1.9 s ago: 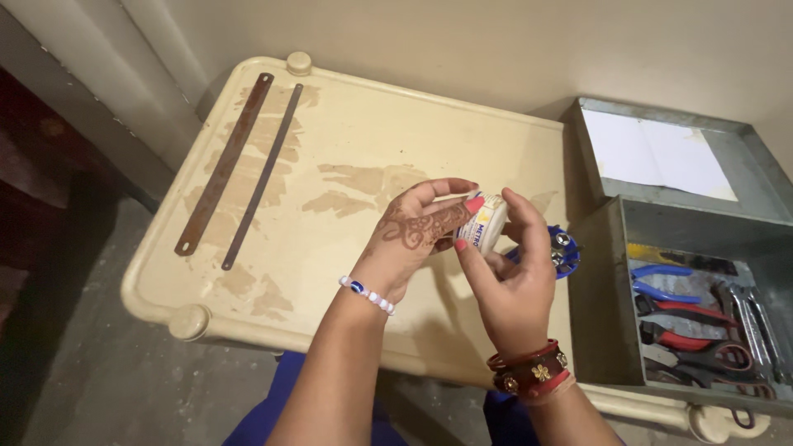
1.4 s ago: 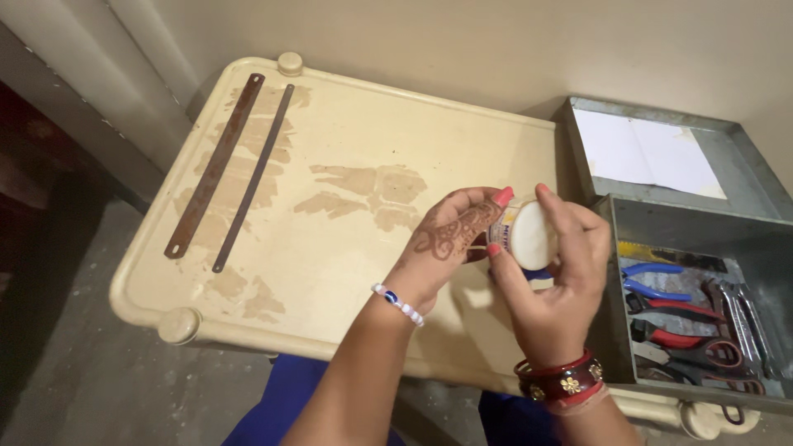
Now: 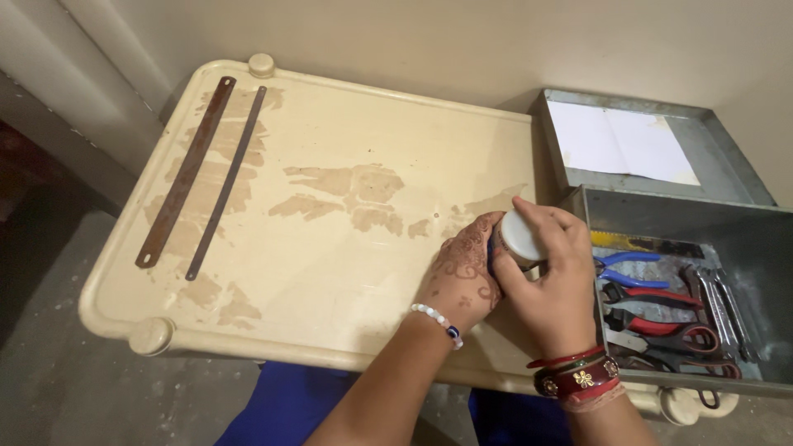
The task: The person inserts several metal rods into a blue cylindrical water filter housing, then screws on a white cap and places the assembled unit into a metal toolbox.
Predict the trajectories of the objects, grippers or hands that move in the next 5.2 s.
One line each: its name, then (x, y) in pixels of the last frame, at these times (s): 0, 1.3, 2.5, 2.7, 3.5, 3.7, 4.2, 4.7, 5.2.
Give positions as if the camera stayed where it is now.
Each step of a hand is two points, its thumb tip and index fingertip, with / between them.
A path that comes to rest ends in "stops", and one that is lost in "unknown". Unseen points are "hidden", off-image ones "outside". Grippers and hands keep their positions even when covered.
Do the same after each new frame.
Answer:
white labeled cap: (522, 239) (514, 237) (515, 240) (511, 240) (509, 242) (523, 237) (537, 233) (545, 224) (546, 222)
blue ribbed cylindrical housing: (493, 253) (482, 256) (485, 252) (482, 255) (485, 252) (482, 252) (477, 252) (475, 239) (474, 236)
left hand: (502, 262)/(504, 216) (489, 266)/(492, 225) (483, 262)/(490, 218) (492, 264)/(491, 218) (477, 266)/(491, 222) (474, 255)/(493, 221) (465, 215)/(478, 214) (454, 197)/(466, 222) (450, 194)/(469, 218)
right hand: (502, 255)/(517, 201) (498, 265)/(521, 199) (487, 257)/(533, 206) (491, 266)/(512, 200) (481, 261)/(517, 204) (487, 248)/(531, 201) (499, 241)/(534, 192) (512, 227)/(544, 182) (512, 229)/(546, 181)

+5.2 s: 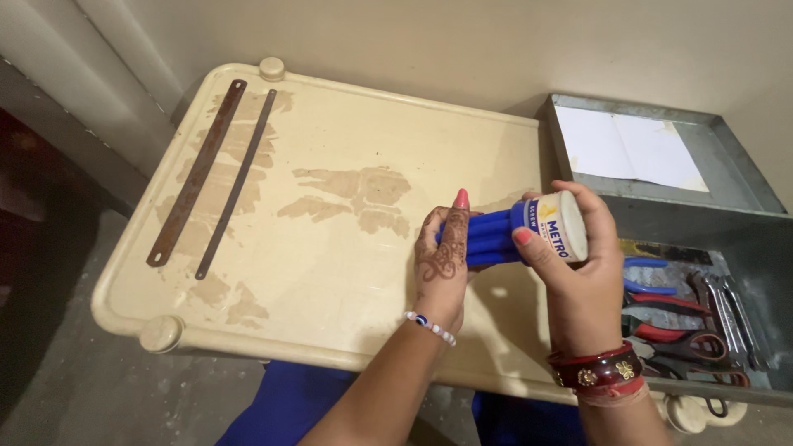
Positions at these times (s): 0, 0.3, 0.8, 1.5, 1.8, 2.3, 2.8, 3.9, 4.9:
white labeled cap: (555, 227) (572, 228) (576, 225) (569, 230) (567, 229) (554, 235) (559, 235) (569, 243) (567, 237)
blue ribbed cylindrical housing: (487, 240) (498, 234) (506, 230) (496, 235) (494, 237) (484, 241) (488, 235) (496, 235) (507, 236)
left hand: (459, 198)/(477, 221) (476, 196)/(478, 209) (470, 196)/(489, 206) (473, 192)/(487, 217) (449, 192)/(475, 190) (464, 196)/(476, 219) (444, 183)/(455, 181) (449, 182)/(490, 212) (484, 203)/(476, 212)
right hand: (521, 233)/(555, 185) (542, 225)/(574, 190) (551, 217)/(580, 184) (545, 226)/(562, 192) (541, 226)/(561, 193) (528, 234)/(545, 207) (540, 226)/(554, 202) (526, 243)/(569, 201) (574, 213)/(551, 206)

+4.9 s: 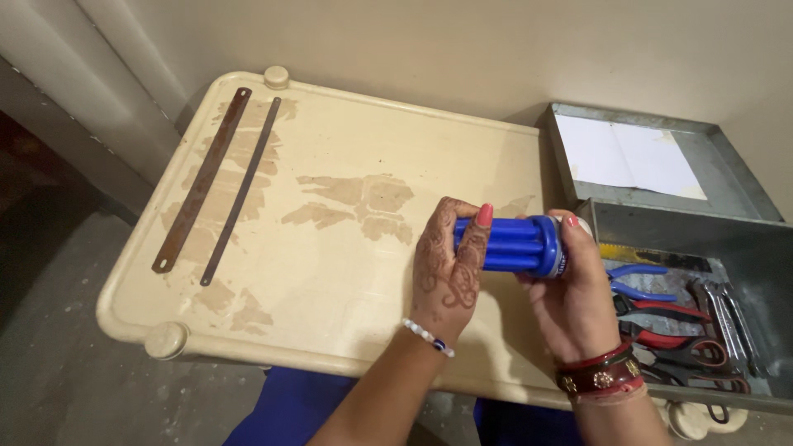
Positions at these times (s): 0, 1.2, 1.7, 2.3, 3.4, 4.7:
white labeled cap: (567, 245) (568, 242) (554, 252) (533, 272) (530, 260) (543, 265)
blue ribbed cylindrical housing: (508, 244) (494, 241) (504, 259) (484, 285) (495, 264) (501, 254)
left hand: (486, 212)/(477, 221) (515, 273)/(499, 217) (488, 279)/(495, 241) (476, 330)/(481, 282) (513, 300)/(499, 234) (490, 217)/(478, 225)
right hand: (574, 221)/(551, 215) (550, 249)/(570, 208) (553, 227)/(536, 225) (518, 261)/(511, 249) (534, 232)/(519, 234) (547, 226)/(522, 236)

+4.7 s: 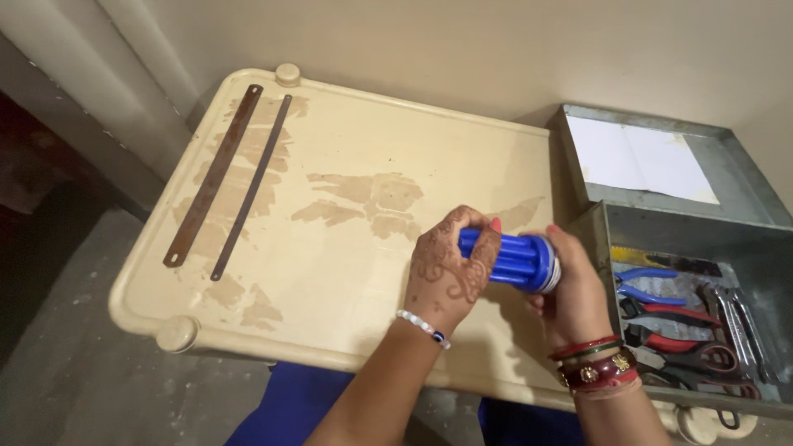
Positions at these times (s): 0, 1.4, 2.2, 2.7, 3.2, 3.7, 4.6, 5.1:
white labeled cap: (553, 269) (558, 259) (622, 249) (703, 237) (746, 264) (780, 276) (681, 279) (667, 274)
blue ribbed cylindrical housing: (511, 258) (511, 258) (551, 252) (619, 253) (665, 277) (692, 271) (637, 286) (638, 283)
left hand: (501, 221)/(489, 228) (496, 212)/(486, 242) (532, 214)/(517, 228) (628, 270)/(588, 219) (642, 317)/(630, 245) (642, 337)/(647, 252) (642, 354)/(630, 266) (644, 358)/(632, 268)
right hand: (557, 230)/(531, 240) (569, 226)/(540, 229) (612, 225)/(604, 208) (638, 236)/(692, 204) (694, 251)/(725, 227) (736, 252)/(772, 245) (649, 275)/(691, 268) (650, 282)/(665, 254)

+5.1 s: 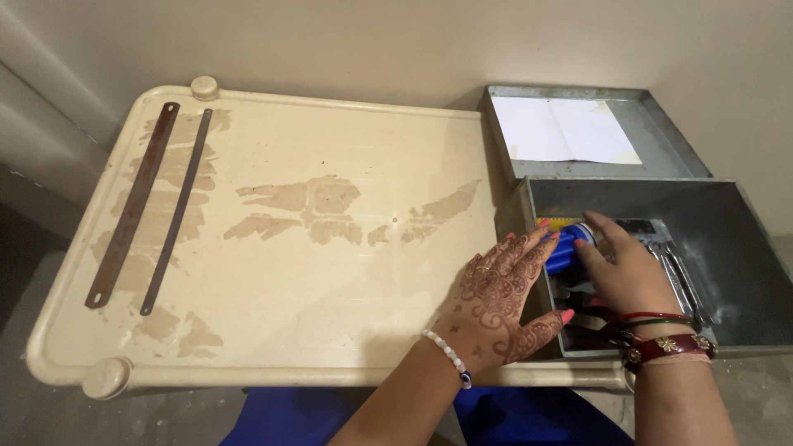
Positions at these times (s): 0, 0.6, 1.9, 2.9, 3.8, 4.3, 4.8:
white labeled cap: (589, 237) (606, 245) (602, 223) (621, 228) stops
blue ribbed cylindrical housing: (564, 249) (571, 244) (562, 223) (578, 226) stops
gray metal toolbox: (628, 234) (628, 234) (628, 234) (625, 234) (611, 232) (595, 229) (568, 226)
left hand: (569, 322)/(551, 236) (569, 321)/(549, 240) (566, 317)/(556, 239) (565, 315)/(525, 214) (545, 305)/(516, 205) (526, 305)/(498, 204) (493, 299)/(473, 199)
right hand: (579, 246)/(592, 217) (580, 264)/(589, 218) (582, 224)/(586, 201) (728, 264)/(745, 245) (755, 291)/(754, 259) (744, 280)/(744, 261) (727, 279)/(717, 262)

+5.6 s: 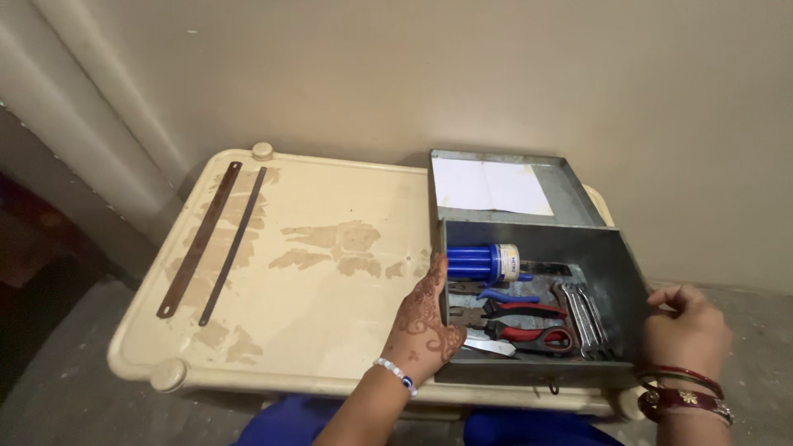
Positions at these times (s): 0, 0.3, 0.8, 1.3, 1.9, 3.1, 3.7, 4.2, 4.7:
gray metal toolbox: (530, 274) (524, 275) (503, 269) (480, 266) (454, 265) (444, 263) (447, 266) stops
left hand: (454, 329)/(440, 249) (446, 328)/(435, 250) (418, 317)/(413, 249) (395, 313)/(391, 247) (359, 313)/(356, 254) (361, 266)/(345, 229) (362, 234)/(348, 217) (355, 226)/(349, 216) (361, 219)/(352, 206)
right hand: (665, 318)/(655, 301) (656, 320)/(644, 300) (623, 313)/(610, 301) (597, 304)/(585, 295) (565, 300)/(552, 295) (534, 272)/(536, 251) (525, 232)/(520, 225) (537, 229)/(527, 223) (536, 228)/(524, 219)

